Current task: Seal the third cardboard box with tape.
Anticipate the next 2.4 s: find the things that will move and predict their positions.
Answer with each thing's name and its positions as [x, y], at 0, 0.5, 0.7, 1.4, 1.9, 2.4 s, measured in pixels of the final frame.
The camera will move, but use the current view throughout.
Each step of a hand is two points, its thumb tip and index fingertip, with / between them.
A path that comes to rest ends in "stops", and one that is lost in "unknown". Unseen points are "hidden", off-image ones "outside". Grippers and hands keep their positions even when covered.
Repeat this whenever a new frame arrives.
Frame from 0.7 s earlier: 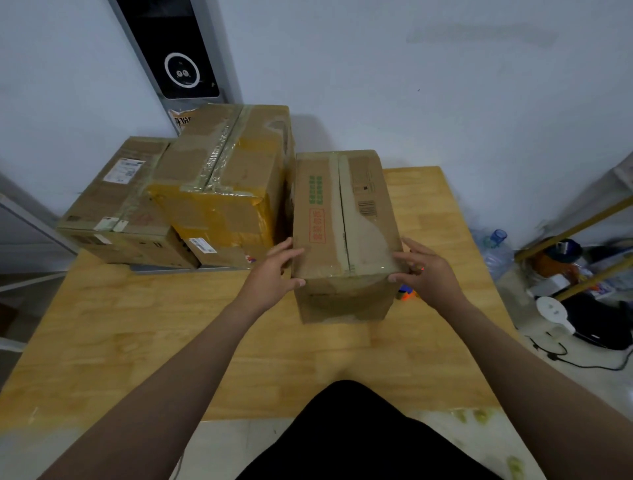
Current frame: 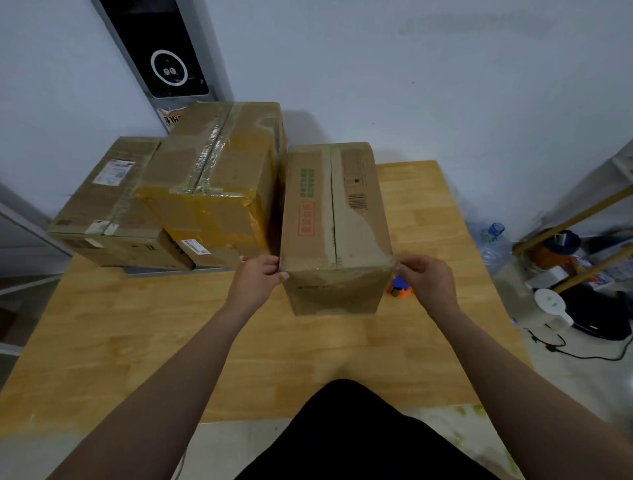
cardboard box with red and green print: [335, 227] [334, 222] [334, 221] [333, 224] [333, 222] [338, 200]
left hand: [288, 274]/[279, 258] [286, 270]/[277, 273] [286, 272]/[276, 269] [282, 271]/[283, 262] [322, 268]/[300, 239] [330, 239]/[298, 211]
right hand: [398, 267]/[400, 263] [397, 266]/[403, 266] [397, 259]/[401, 259] [386, 261]/[396, 268] [357, 261]/[370, 238] [357, 237]/[378, 213]

